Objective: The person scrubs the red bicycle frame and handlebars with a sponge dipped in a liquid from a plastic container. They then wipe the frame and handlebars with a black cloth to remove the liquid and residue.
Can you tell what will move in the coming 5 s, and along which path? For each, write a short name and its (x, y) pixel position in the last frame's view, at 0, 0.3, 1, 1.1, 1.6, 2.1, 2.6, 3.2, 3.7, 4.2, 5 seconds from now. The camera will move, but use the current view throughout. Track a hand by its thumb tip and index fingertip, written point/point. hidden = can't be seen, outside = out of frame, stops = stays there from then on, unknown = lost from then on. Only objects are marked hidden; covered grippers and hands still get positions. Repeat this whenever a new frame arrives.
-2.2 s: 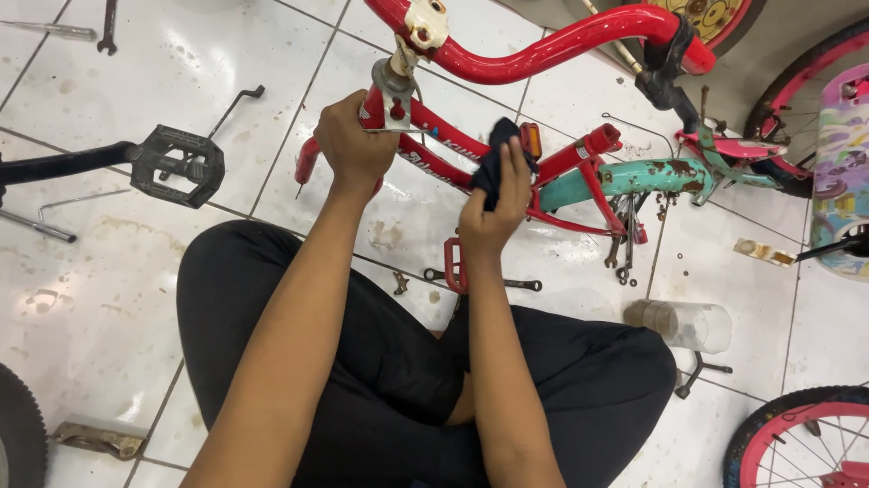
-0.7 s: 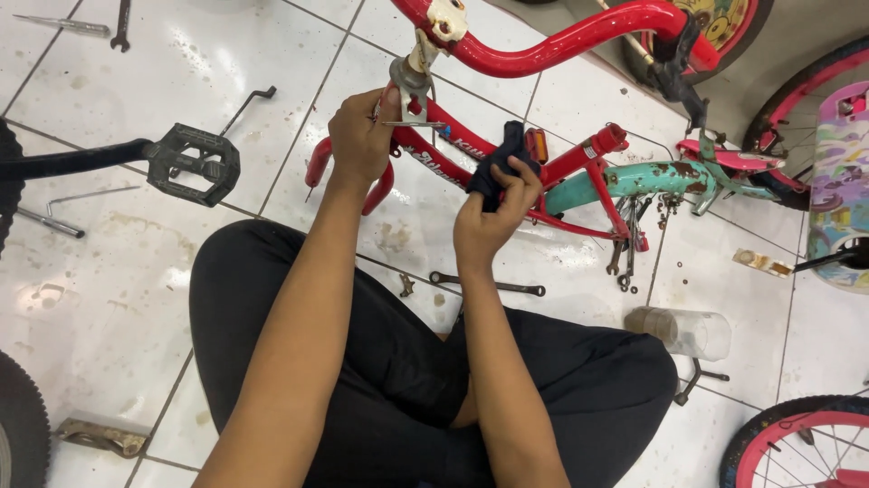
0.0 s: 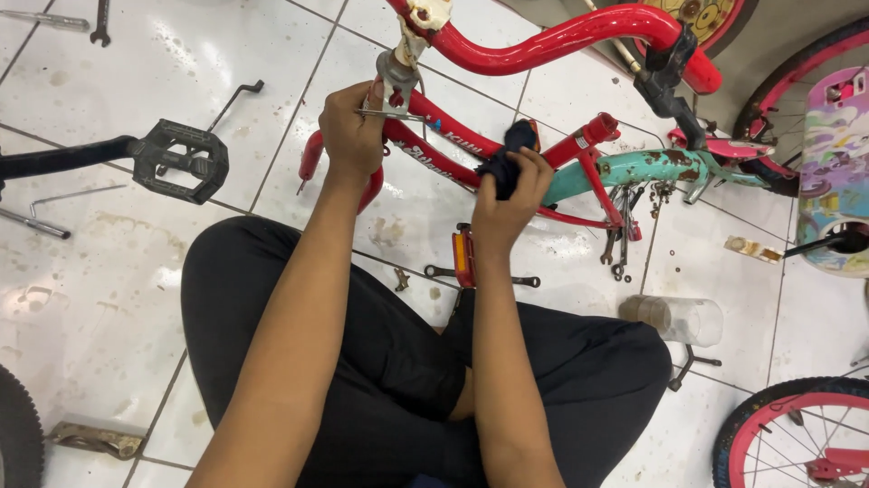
red bicycle frame: (475, 144) (461, 136) (481, 147) (482, 149) (494, 151) (494, 151) (489, 148) (491, 151) (488, 151) (496, 153) (487, 144)
black cloth: (508, 160) (482, 150) (495, 185) (493, 187) (475, 185) (451, 184) (481, 186) (414, 171) (410, 158) (420, 169) (483, 187)
right hand: (490, 177)/(506, 152) (470, 181)/(471, 155) (469, 204)/(469, 199) (456, 203)/(461, 193) (458, 206)/(465, 202) (438, 204)/(445, 191) (467, 201)/(493, 183) (406, 182)/(430, 149) (402, 181)/(412, 139) (417, 191)/(429, 153) (481, 212)/(492, 181)

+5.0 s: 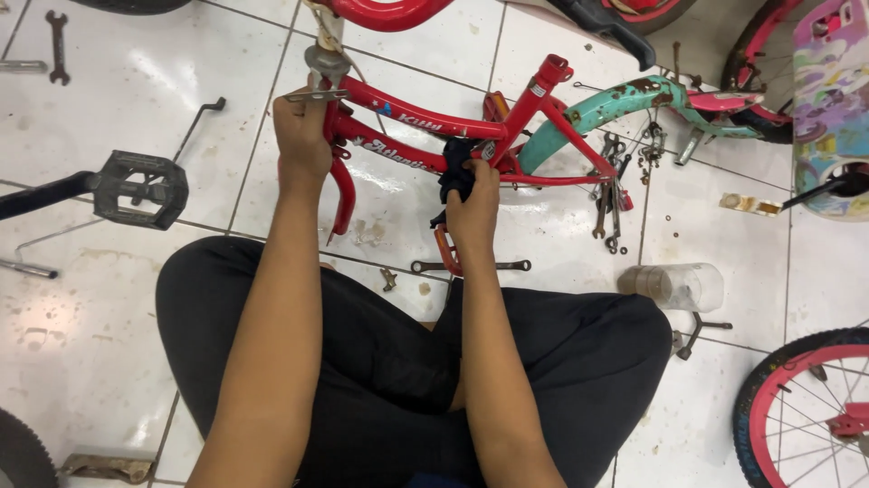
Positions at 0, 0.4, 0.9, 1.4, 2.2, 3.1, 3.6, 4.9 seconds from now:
red bicycle frame: (448, 126) (451, 132) (446, 130) (440, 131) (438, 122) (444, 121) (443, 126) (427, 116)
black cloth: (456, 171) (354, 159) (349, 206) (348, 200) (341, 194) (340, 181) (339, 179) (336, 105)
left hand: (317, 75)/(348, 105) (327, 87)/(350, 114) (317, 78)/(347, 103) (318, 79)/(355, 107) (327, 82)/(349, 104) (325, 78)/(345, 103) (320, 77)/(353, 103) (270, 79)/(331, 109)
right hand: (458, 197)/(465, 164) (338, 210)/(333, 160) (341, 240)/(338, 211) (347, 222)/(346, 192) (341, 213)/(333, 181) (341, 201)/(331, 170) (335, 195)/(330, 161) (340, 125)/(332, 74)

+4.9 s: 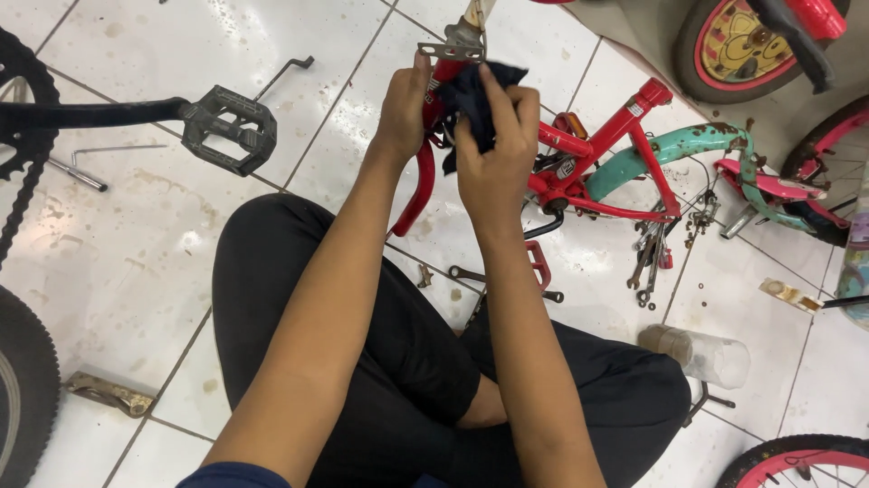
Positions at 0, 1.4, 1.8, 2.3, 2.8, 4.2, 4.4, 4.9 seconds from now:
red bicycle frame: (550, 136) (571, 157) (576, 164) (577, 161) (577, 158) (569, 151) stops
black cloth: (471, 100) (501, 150) (512, 154) (515, 151) (515, 151) (426, 152) (435, 143) (438, 138)
left hand: (419, 57)/(453, 101) (470, 155)/(442, 74) (408, 176)/(396, 174) (414, 184)/(399, 182) (410, 181)/(401, 173) (398, 185)/(403, 179) (400, 186)/(409, 176) (406, 163)/(430, 160)
right hand: (466, 120)/(482, 70) (501, 151)/(525, 123) (509, 145)/(534, 124) (512, 144)/(535, 124) (513, 147)/(537, 122) (419, 166)/(426, 131) (439, 153)/(446, 115) (440, 158)/(451, 109)

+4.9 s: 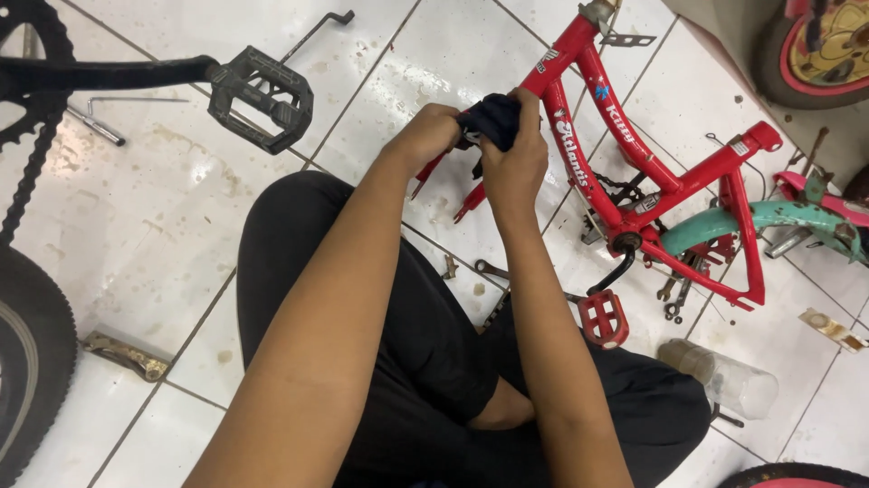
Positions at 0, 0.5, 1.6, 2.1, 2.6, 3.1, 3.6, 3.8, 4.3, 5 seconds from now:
red bicycle frame: (638, 155) (636, 158) (634, 156) (636, 153) (644, 154) (644, 159) (641, 160) (640, 162) (618, 136) (625, 145)
black cloth: (492, 121) (463, 145) (458, 147) (491, 125) (503, 151) (510, 154) (512, 159) (493, 191) (579, 174) (603, 178)
left hand: (445, 140)/(473, 139) (460, 83)/(475, 124) (460, 67)/(470, 123) (467, 63)/(467, 112) (486, 93)/(474, 140) (483, 98)/(471, 137) (482, 97)/(471, 136) (481, 98)/(471, 136) (489, 98)/(479, 131) (572, 98)/(565, 72)
right hand: (488, 143)/(514, 91) (454, 172)/(459, 124) (461, 152)/(476, 119) (497, 124)/(517, 95) (525, 149)/(548, 139) (515, 154)/(539, 130) (520, 165)/(544, 142) (499, 192)/(520, 170) (609, 168)/(605, 161) (602, 128)/(611, 112)

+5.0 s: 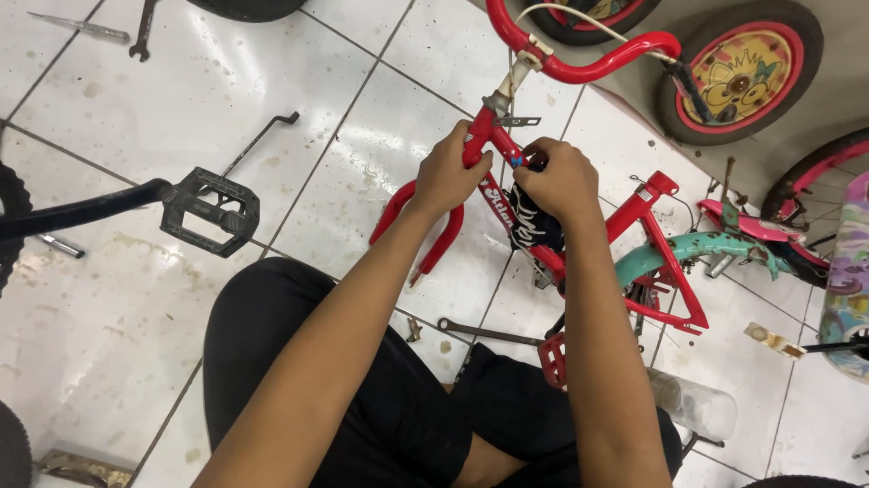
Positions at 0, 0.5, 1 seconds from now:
red bicycle frame: (543, 187) (574, 192) (604, 213)
black cloth: (532, 217) (523, 225) (507, 224)
left hand: (487, 155)/(478, 134) (504, 155)/(495, 143) (512, 187)/(503, 162)
right hand: (520, 175)/(527, 160) (525, 192)/(533, 161) (523, 187)/(527, 177)

